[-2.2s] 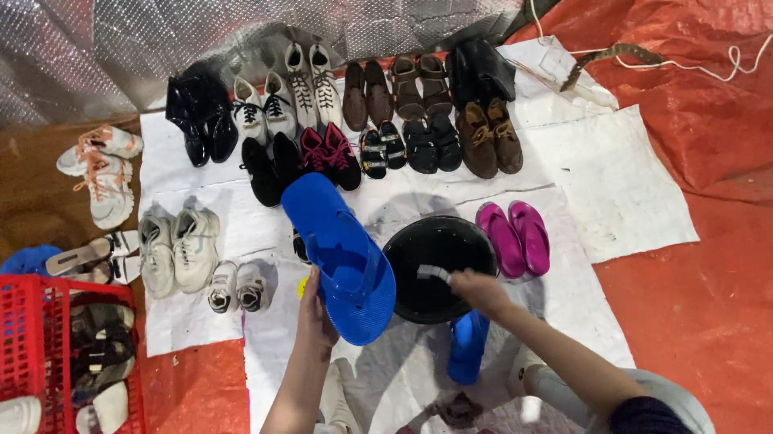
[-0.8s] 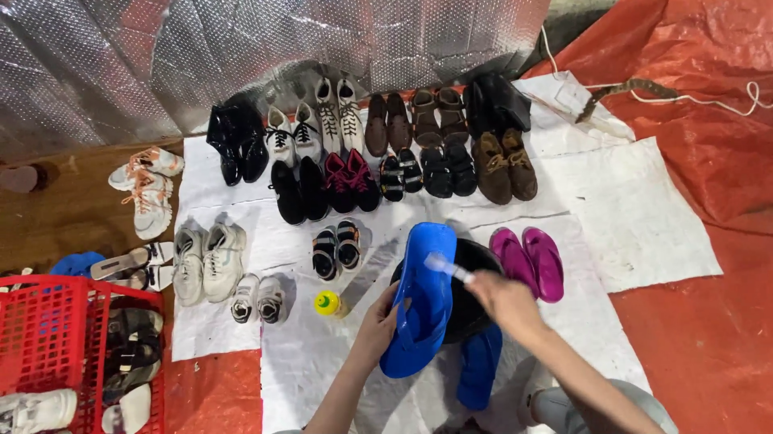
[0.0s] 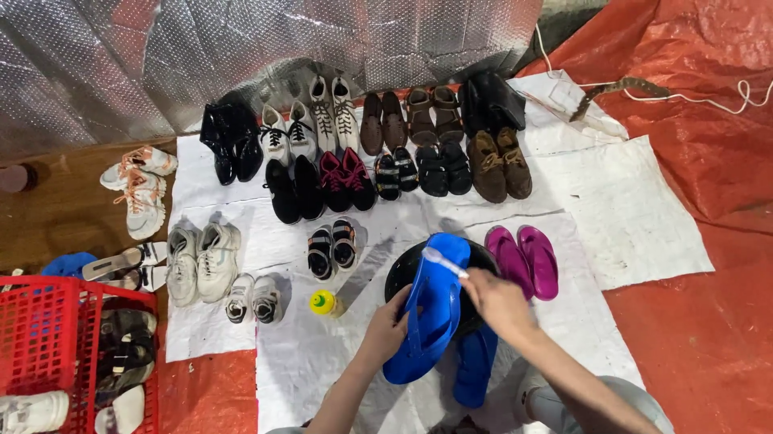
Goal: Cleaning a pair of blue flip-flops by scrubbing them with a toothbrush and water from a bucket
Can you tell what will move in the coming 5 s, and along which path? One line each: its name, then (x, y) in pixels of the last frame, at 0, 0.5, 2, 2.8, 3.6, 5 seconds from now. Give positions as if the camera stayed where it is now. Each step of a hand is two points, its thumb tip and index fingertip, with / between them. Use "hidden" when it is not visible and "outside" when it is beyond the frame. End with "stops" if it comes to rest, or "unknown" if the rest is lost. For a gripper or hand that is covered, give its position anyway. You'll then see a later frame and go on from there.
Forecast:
blue flip-flop: (429, 309) (433, 307) (417, 300) (426, 353) (425, 358) (409, 348)
white toothbrush: (452, 266) (459, 264) (455, 273) (443, 287) (439, 299) (442, 307)
left hand: (417, 305)/(413, 282) (416, 308)/(415, 278) (412, 300)/(410, 277) (425, 303)/(415, 280) (432, 310)/(422, 279) (397, 286)/(404, 280)
right hand: (460, 285)/(465, 274) (470, 278)/(470, 277) (469, 288)/(468, 300) (455, 299)/(462, 294) (451, 307)/(458, 302) (452, 307)/(455, 310)

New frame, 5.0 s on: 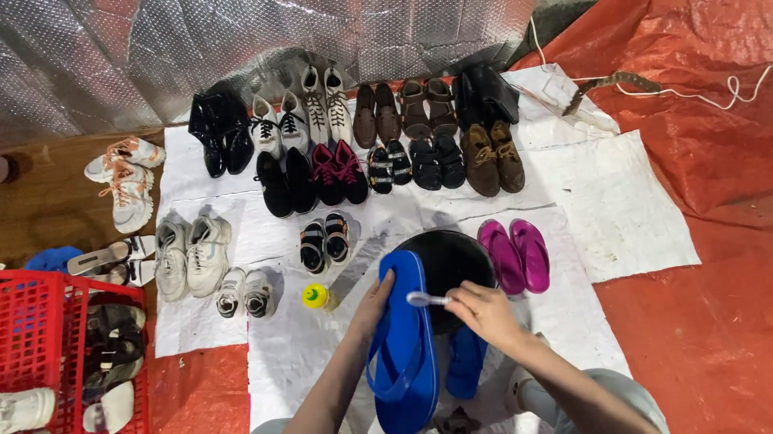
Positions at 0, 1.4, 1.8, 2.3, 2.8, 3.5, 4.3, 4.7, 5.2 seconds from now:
blue flip-flop: (403, 341) (393, 329) (380, 314) (407, 268) (429, 319) (412, 273) (417, 300) (432, 304) (410, 279)
white toothbrush: (436, 300) (429, 315) (431, 332) (478, 250) (440, 298) (436, 270) (474, 242) (449, 269) (459, 251)
left hand: (391, 280)/(398, 274) (366, 259)/(376, 277) (336, 257)/(356, 268) (323, 252)/(347, 238) (419, 320)/(421, 295) (400, 287)/(401, 262) (407, 292)/(404, 276) (423, 309)/(422, 279) (402, 290)/(406, 264)
right hand: (446, 300)/(449, 303) (440, 315)/(439, 313) (439, 326)/(438, 325) (467, 280)/(466, 269) (441, 304)/(433, 288) (448, 277)/(448, 273) (470, 258)/(462, 256) (442, 284)/(441, 268) (471, 265)/(468, 273)

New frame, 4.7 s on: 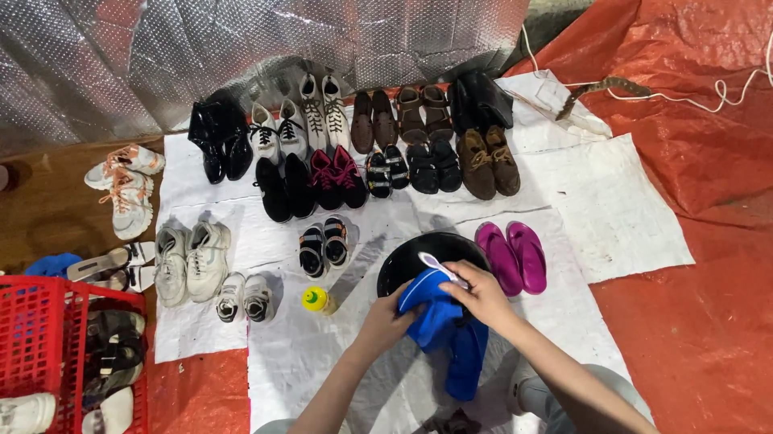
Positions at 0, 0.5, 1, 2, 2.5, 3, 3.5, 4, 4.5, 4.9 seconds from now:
blue flip-flop: (430, 306) (409, 282) (420, 283) (422, 332) (425, 341) (424, 341) (421, 340) (421, 339) (410, 325) (406, 323)
white toothbrush: (447, 271) (456, 253) (463, 257) (444, 275) (442, 278) (447, 275) (448, 273) (435, 288) (444, 283) (450, 273)
left hand: (421, 311)/(420, 281) (401, 292)/(404, 267) (399, 291)/(397, 269) (414, 297)/(403, 276) (420, 304)/(410, 282) (425, 305)/(416, 280) (420, 303)/(413, 280) (425, 306)/(417, 284) (406, 275)/(386, 261) (394, 268)/(387, 262)
right hand: (439, 286)/(438, 270) (468, 267)/(466, 276) (476, 264)/(476, 280) (455, 279)/(467, 284) (452, 281)/(466, 288) (458, 278)/(468, 286) (459, 276)/(469, 287) (444, 290)/(460, 297) (455, 286)/(468, 292) (461, 277)/(471, 288)

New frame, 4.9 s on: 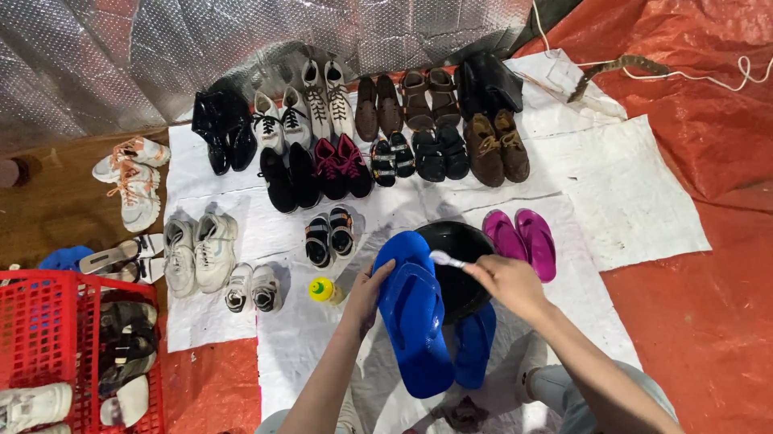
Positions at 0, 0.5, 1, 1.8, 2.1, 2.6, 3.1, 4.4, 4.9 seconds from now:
blue flip-flop: (412, 313) (412, 299) (419, 295) (454, 284) (434, 275) (430, 279) (424, 280) (391, 254) (421, 262)
white toothbrush: (457, 263) (471, 249) (469, 247) (464, 245) (470, 252) (452, 258) (462, 242) (456, 258) (435, 284)
left hand: (399, 259)/(392, 252) (391, 252)/(382, 246) (406, 257)/(400, 251) (390, 255)/(381, 246) (452, 299)/(440, 278) (424, 281)/(429, 275) (410, 275)/(416, 271) (385, 270)/(369, 246) (400, 272)/(401, 252)
right hand: (468, 267)/(478, 277) (484, 257)/(478, 265) (481, 257)/(477, 261) (449, 274)/(475, 279) (450, 263)/(453, 272) (458, 269)/(470, 276) (469, 252)/(480, 257) (473, 271)/(468, 263) (448, 291)/(457, 288)

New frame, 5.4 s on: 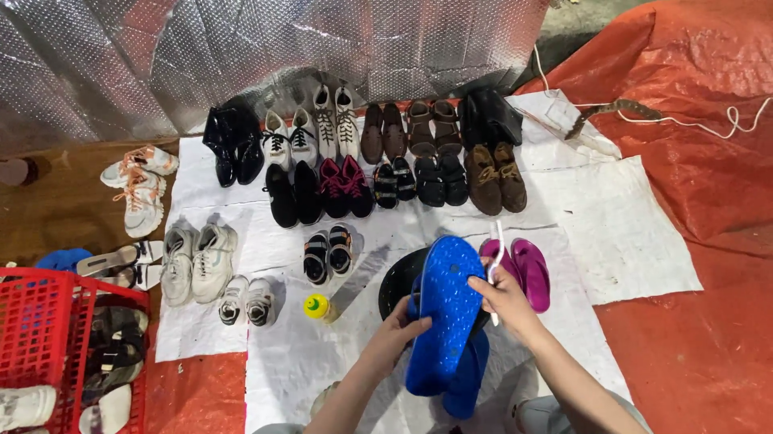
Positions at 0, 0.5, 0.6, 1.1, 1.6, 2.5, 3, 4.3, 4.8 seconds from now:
blue flip-flop: (444, 313) (415, 315) (410, 295) (408, 294) (413, 300) (412, 350) (400, 344) (428, 342) (419, 343)
white toothbrush: (498, 260) (450, 273) (453, 274) (436, 301) (455, 271) (441, 301) (439, 297) (458, 288) (438, 300)
left hand: (433, 317)/(429, 298) (422, 311)/(414, 285) (410, 309)/(406, 268) (404, 313)/(411, 275) (409, 312)/(417, 281) (417, 304)/(411, 284) (410, 299)/(404, 288) (427, 309)/(428, 297) (421, 308)/(415, 293)
right hand: (469, 279)/(471, 269) (448, 292)/(448, 272) (457, 291)/(453, 277) (447, 307)/(449, 304) (467, 284)/(463, 295) (452, 308)/(454, 308) (452, 303)/(454, 311) (451, 305)/(449, 301) (449, 302)/(453, 302)

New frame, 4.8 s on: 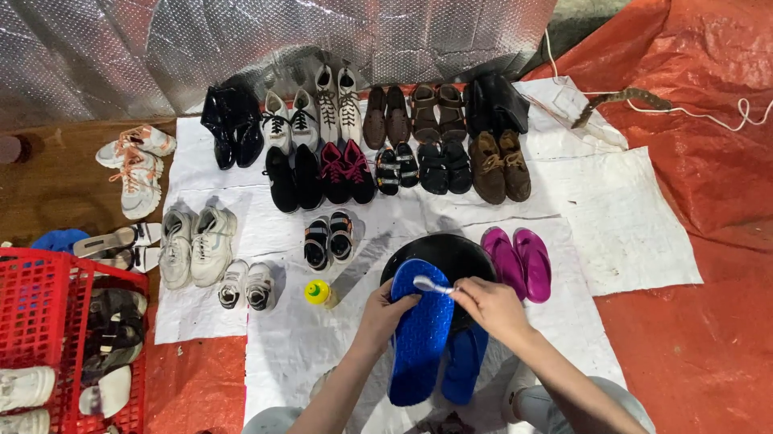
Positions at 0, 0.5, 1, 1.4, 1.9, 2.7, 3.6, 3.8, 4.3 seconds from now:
blue flip-flop: (420, 332) (429, 334) (435, 329) (422, 303) (435, 302) (391, 269) (410, 277) (417, 285) (421, 309)
white toothbrush: (440, 288) (447, 274) (460, 258) (456, 266) (431, 290) (452, 272) (445, 283) (420, 298) (441, 266)
left hand: (423, 296)/(416, 281) (431, 304)/(423, 281) (427, 303)/(426, 284) (414, 291)/(412, 273) (421, 297)/(418, 279) (381, 273)/(372, 253) (366, 264)/(373, 260) (376, 265)/(383, 265) (376, 268)/(375, 267)
right hand: (450, 290)/(454, 290) (456, 281)/(464, 285) (471, 268)/(480, 273) (465, 275)/(473, 280) (444, 299)/(443, 294) (464, 283)/(463, 278) (459, 292)/(461, 290) (435, 307)/(439, 305) (453, 279)/(459, 283)

